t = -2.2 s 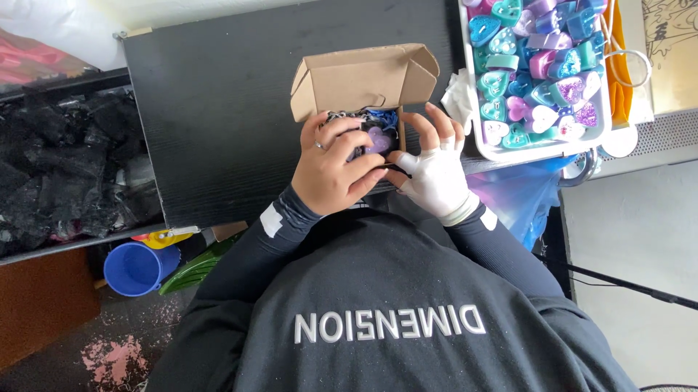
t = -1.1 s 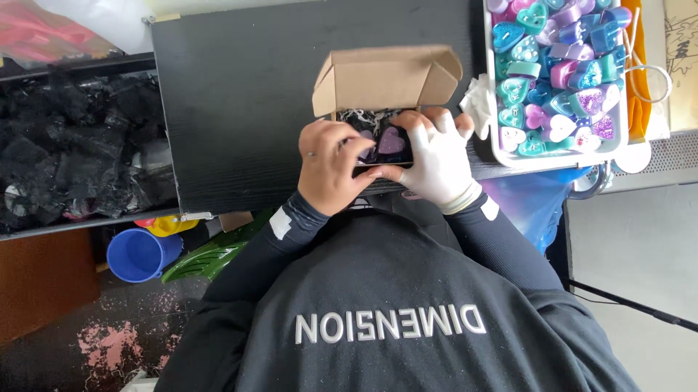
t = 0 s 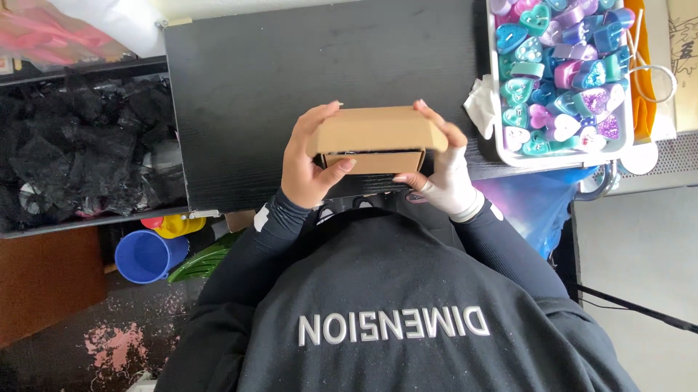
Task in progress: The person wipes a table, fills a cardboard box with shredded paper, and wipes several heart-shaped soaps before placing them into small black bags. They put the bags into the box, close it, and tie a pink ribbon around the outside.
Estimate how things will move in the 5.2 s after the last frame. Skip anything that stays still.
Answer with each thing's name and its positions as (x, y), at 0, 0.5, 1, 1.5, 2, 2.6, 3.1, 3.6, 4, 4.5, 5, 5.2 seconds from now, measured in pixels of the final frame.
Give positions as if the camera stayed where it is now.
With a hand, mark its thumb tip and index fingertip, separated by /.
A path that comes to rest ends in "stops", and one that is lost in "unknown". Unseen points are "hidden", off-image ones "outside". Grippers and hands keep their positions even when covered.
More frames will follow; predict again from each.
brown cardboard box: (374, 138) (386, 153) (389, 151) (386, 153) (383, 164) (395, 169) (400, 149) (417, 140) stops
blue plastic bag: (534, 209) (534, 209) (534, 209) (534, 209) (534, 209) (534, 209) (534, 209) (529, 212) (501, 210) (517, 210) (496, 207) (502, 205)
left hand: (360, 163)/(334, 106) (375, 177)/(351, 119) (373, 174)/(334, 126) (369, 175)/(337, 115) (366, 183)/(346, 152) (375, 198)/(364, 163) (387, 186)/(383, 117) (408, 182)/(394, 113) (439, 240)/(453, 232) (443, 197)/(445, 189) (427, 195)/(431, 190) (427, 197)/(440, 188)
right hand: (394, 180)/(441, 120) (411, 183)/(428, 132) (440, 148)/(433, 106) (434, 158)/(428, 120) (411, 191)/(424, 169) (433, 195)/(421, 141) (512, 214)/(531, 202) (491, 213)/(496, 213) (438, 199)/(456, 189) (433, 224)/(434, 191) (485, 199)/(489, 200) (482, 200)/(486, 204)

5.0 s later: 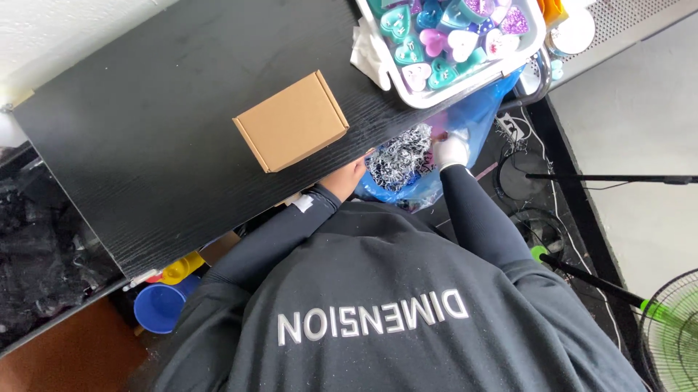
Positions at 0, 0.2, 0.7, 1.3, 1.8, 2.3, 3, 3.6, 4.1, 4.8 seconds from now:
brown cardboard box: (290, 121) (290, 121) (290, 121) (290, 121) (290, 121) (290, 121) (290, 121) (291, 121) (266, 126) (266, 178)
pink ribbon: (438, 128) (436, 130) (437, 158) (334, 172) (258, 183) (263, 214) (326, 242) (279, 212) (290, 200) (244, 266)
blue plastic bag: (431, 147) (429, 144) (425, 148) (304, 204) stops
left hand: (363, 160)/(365, 153) (362, 162)/(372, 149) (367, 164)/(374, 145) (354, 221)/(364, 187) (195, 184)/(204, 168) (198, 234)/(199, 199) (307, 232)/(293, 220) (259, 226)/(268, 224) (265, 197)/(275, 180) (242, 206)/(251, 173)
right hand: (436, 137)/(441, 136) (431, 139)/(438, 142) (434, 165)/(439, 162) (373, 205)/(380, 195) (341, 171)/(337, 137) (341, 193)/(326, 171) (314, 203)/(298, 183) (331, 156)/(288, 93) (285, 183)/(292, 97) (279, 172)/(247, 155)

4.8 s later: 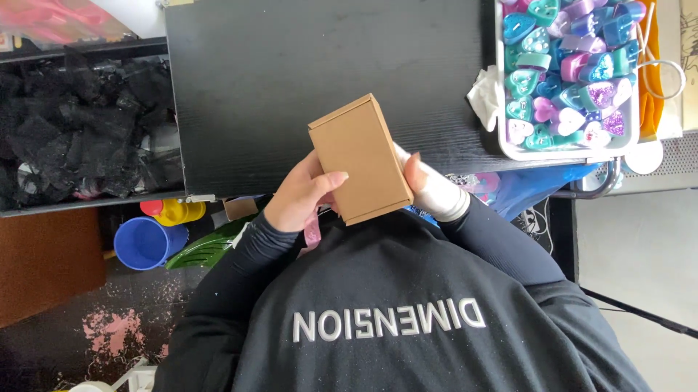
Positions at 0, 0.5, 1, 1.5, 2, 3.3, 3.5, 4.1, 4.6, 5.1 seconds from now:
brown cardboard box: (360, 159) (371, 149) (372, 147) (375, 145) (379, 144) (352, 147) (352, 149) (365, 143) (361, 141) (363, 147)
pink ribbon: (312, 229) (291, 225) (283, 214) (370, 150) (416, 141) (421, 134) (416, 137) (422, 141) (419, 124) (376, 165)
left hand: (339, 174)/(350, 149) (359, 157)/(349, 116) (354, 164)/(315, 100) (386, 159)/(399, 90) (426, 187)/(403, 84) (380, 197)/(393, 142) (381, 197)/(388, 143) (400, 194)/(403, 140) (391, 163)/(402, 133) (370, 152)/(384, 115)
right hand: (412, 158)/(363, 132) (403, 146)/(402, 96) (382, 158)/(392, 112) (373, 188)/(389, 127) (427, 131)/(410, 125) (471, 118)/(461, 101) (456, 148)/(487, 86) (457, 136)/(436, 100) (367, 190)/(377, 177) (384, 140)/(385, 99)

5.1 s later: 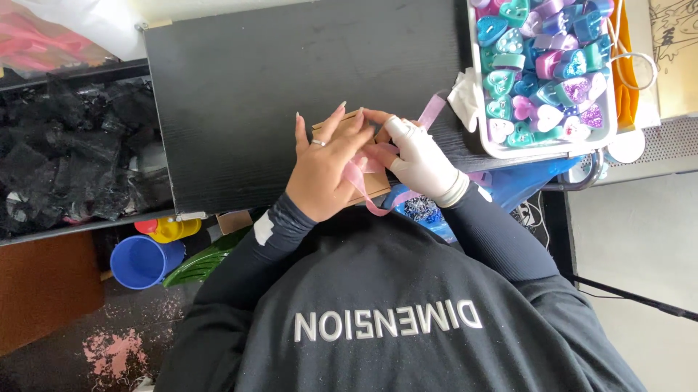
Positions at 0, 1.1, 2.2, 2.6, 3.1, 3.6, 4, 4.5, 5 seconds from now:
brown cardboard box: (351, 157) (391, 152) (409, 161) (444, 163) (407, 164) (393, 159) (397, 138) (405, 131) (393, 149)
pink ribbon: (363, 174) (391, 168) (385, 178) (362, 173) (422, 184) (409, 173) (408, 163) (408, 165) (394, 174)
left hand: (356, 162)/(368, 126) (364, 150)/(367, 137) (317, 150)/(316, 152) (237, 178)/(242, 140) (327, 220)/(330, 183) (410, 211)/(378, 191) (402, 181)/(391, 177) (385, 187)/(380, 165) (372, 190)/(369, 174)
right hand: (370, 150)/(368, 110) (420, 167)/(428, 171) (442, 177)/(442, 190) (484, 173)/(476, 179) (449, 177)/(441, 181) (430, 176)/(435, 187) (428, 163)/(431, 175) (434, 160)/(438, 173) (424, 169)/(435, 181)

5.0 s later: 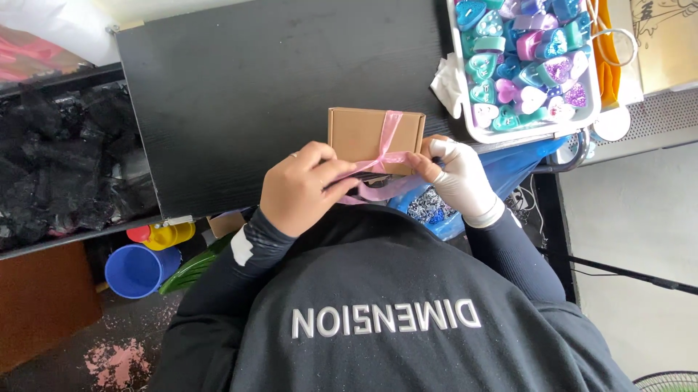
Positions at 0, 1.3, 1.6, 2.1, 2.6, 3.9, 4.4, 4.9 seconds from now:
brown cardboard box: (376, 140) (387, 164) (395, 161) (361, 157) (358, 161) (357, 150) (360, 147) (355, 140)
pink ribbon: (378, 166) (395, 178) (404, 176) (373, 172) (366, 177) (371, 164) (395, 165) (397, 180)
left hand: (356, 184)/(352, 168) (301, 192)/(318, 201) (304, 183)/(319, 183) (319, 174)/(341, 166) (302, 156)/(336, 177) (337, 148)/(311, 126) (354, 154)/(337, 124) (376, 162)/(379, 148)
right hand: (409, 159)/(421, 171) (431, 171)/(426, 179) (443, 168)/(441, 179) (417, 173)/(404, 171) (415, 180)/(380, 167) (408, 151)/(397, 157) (434, 146)/(412, 145) (423, 146)/(392, 150)

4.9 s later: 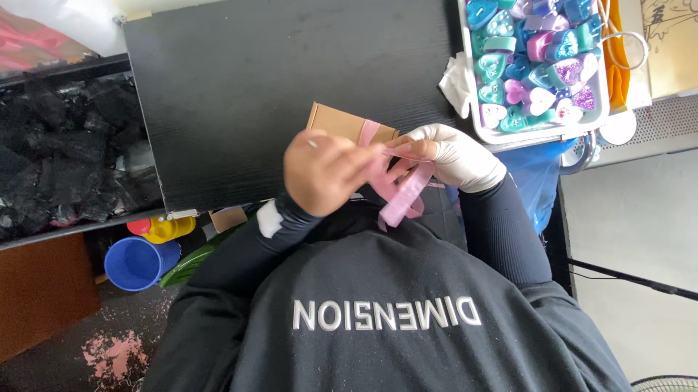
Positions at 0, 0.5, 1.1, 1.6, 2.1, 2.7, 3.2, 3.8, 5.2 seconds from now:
brown cardboard box: (351, 139) (346, 145) (349, 141) (350, 139) (355, 136) (359, 126) (350, 116) (348, 114) (334, 103)
pink ribbon: (393, 180) (322, 117) (340, 121) (357, 120) (360, 118) (360, 112) (356, 107) (359, 109) (358, 135)
left hand: (371, 162)/(375, 147) (201, 28)/(196, 3) (362, 164)/(342, 150) (365, 153)/(355, 150) (366, 151)/(357, 151) (370, 138)/(358, 142) (364, 123)/(352, 131) (361, 122)/(349, 130) (344, 111)/(336, 112)
right hand: (419, 146)/(388, 150) (419, 161)/(385, 155) (410, 161)/(384, 159) (415, 141)/(402, 148) (373, 175)/(382, 156) (364, 165)/(374, 144) (357, 163)/(374, 133) (387, 193)/(394, 170) (432, 236)/(442, 221)

